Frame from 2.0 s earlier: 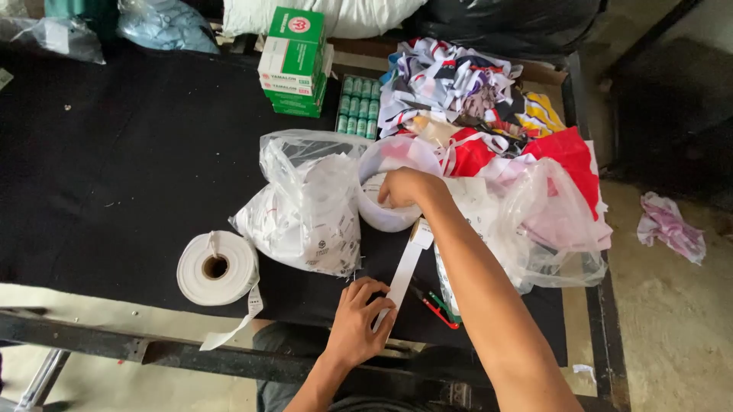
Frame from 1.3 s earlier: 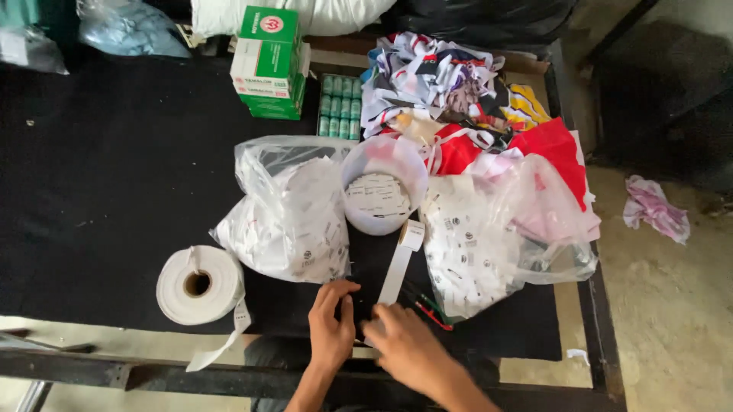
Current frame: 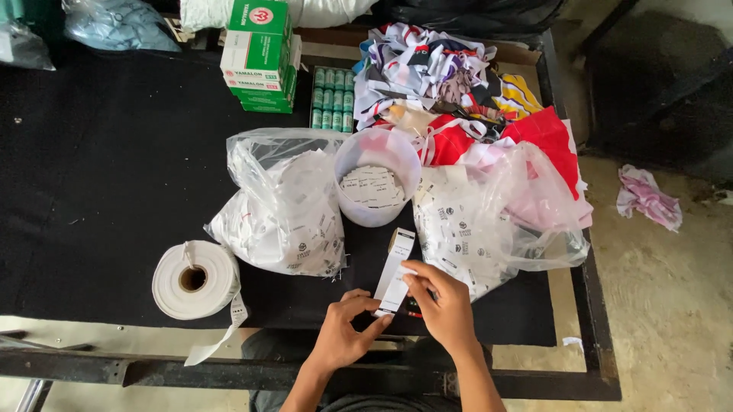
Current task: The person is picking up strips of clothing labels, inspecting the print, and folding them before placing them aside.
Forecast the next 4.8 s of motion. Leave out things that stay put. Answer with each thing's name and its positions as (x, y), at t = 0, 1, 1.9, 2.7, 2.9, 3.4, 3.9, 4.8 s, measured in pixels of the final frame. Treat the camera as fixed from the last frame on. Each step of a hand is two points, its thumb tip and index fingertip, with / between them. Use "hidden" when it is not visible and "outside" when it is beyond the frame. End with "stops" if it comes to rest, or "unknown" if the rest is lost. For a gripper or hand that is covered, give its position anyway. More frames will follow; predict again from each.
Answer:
left hand: (389, 318)/(385, 307) (388, 311)/(381, 294) (384, 308)/(379, 293) (382, 305)/(382, 296) stops
right hand: (406, 281)/(402, 266) (399, 263)/(395, 244) (388, 303)/(385, 299) stops

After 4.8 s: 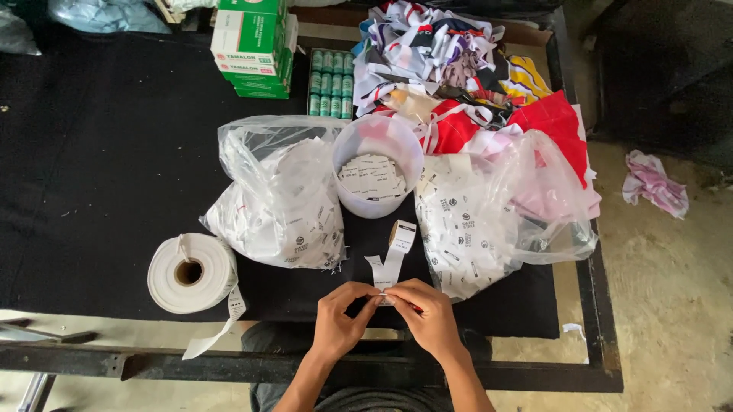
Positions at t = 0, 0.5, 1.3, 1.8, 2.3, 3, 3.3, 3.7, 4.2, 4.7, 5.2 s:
left hand: (381, 299)/(381, 293) (380, 299)/(380, 294) (379, 301)/(382, 298) (381, 302)/(383, 302) (379, 305)/(381, 309) (376, 309)/(377, 310) (378, 309)/(381, 306) (376, 304)/(382, 302) (382, 308)/(380, 287) (383, 304)/(386, 292) (384, 302)/(383, 286)
right hand: (389, 299)/(383, 291) (388, 300)/(386, 292) (388, 302)/(385, 299) (387, 305)/(388, 305) (387, 313)/(387, 311) (387, 311)/(388, 314) (389, 315)/(387, 309) (396, 304)/(388, 287) (392, 305)/(388, 293) (389, 308)/(386, 289) (391, 306)/(390, 286)

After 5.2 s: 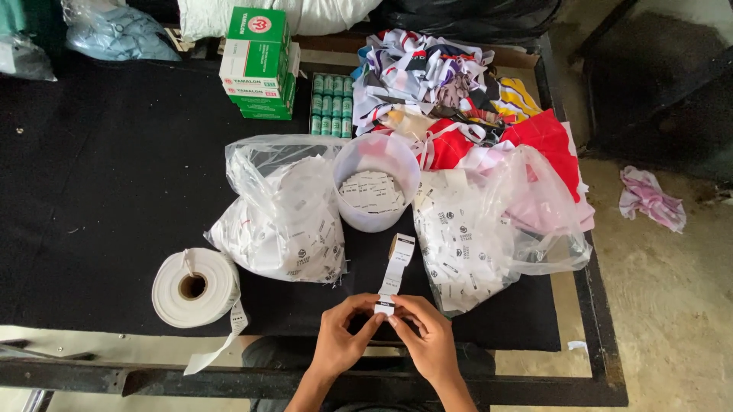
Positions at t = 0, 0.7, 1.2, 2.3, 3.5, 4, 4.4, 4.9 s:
left hand: (383, 314)/(383, 298) (381, 311)/(385, 308) (384, 312)/(385, 303) (381, 314)/(386, 305) (379, 313)/(383, 312) (380, 313)/(384, 313) (379, 316)/(382, 307) (381, 316)/(380, 296)
right hand: (390, 317)/(390, 298) (390, 316)/(386, 303) (391, 316)/(388, 300) (390, 316)/(388, 308) (392, 318)/(390, 310) (391, 319)/(388, 314) (391, 320)/(392, 303) (393, 318)/(395, 300)

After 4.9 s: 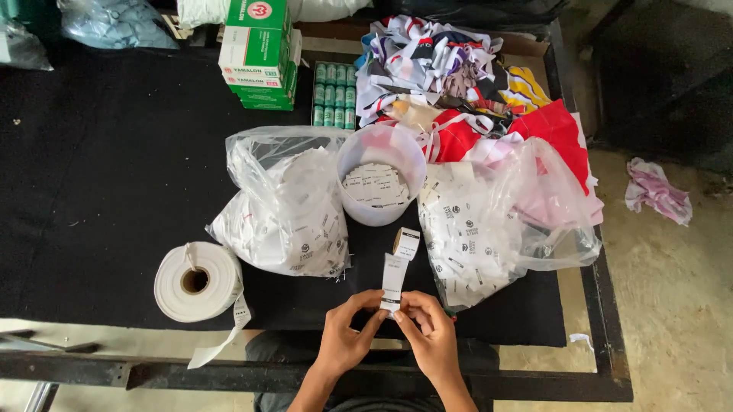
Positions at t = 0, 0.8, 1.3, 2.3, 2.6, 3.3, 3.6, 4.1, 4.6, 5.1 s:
left hand: (385, 313)/(384, 293) (387, 313)/(387, 295) (387, 311)/(390, 308) (390, 310)/(390, 300) stops
right hand: (398, 315)/(400, 296) (399, 315)/(396, 293) (405, 311)/(399, 289) (413, 321)/(407, 305) (409, 317)/(401, 308) stops

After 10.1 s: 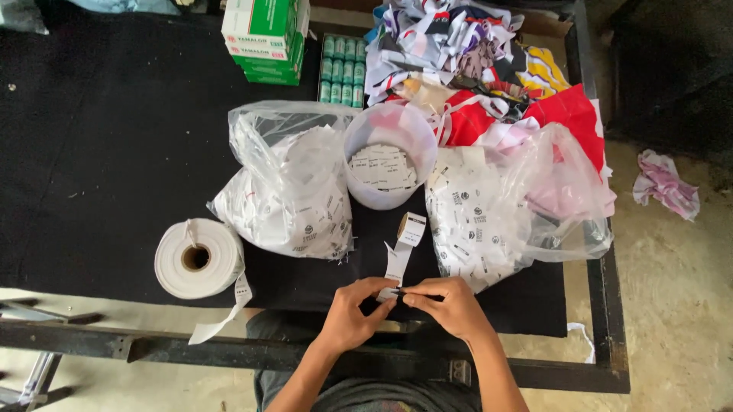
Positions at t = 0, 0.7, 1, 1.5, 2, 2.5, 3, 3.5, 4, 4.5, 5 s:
right hand: (403, 300)/(400, 295) (404, 300)/(400, 294) (403, 300)/(398, 294) (403, 300)/(398, 293) (401, 300)/(397, 294) (399, 300)/(396, 297) (400, 299)/(397, 295) (398, 299)/(395, 298) (398, 298)/(394, 299) (396, 299)/(394, 298) (416, 298)/(414, 283)

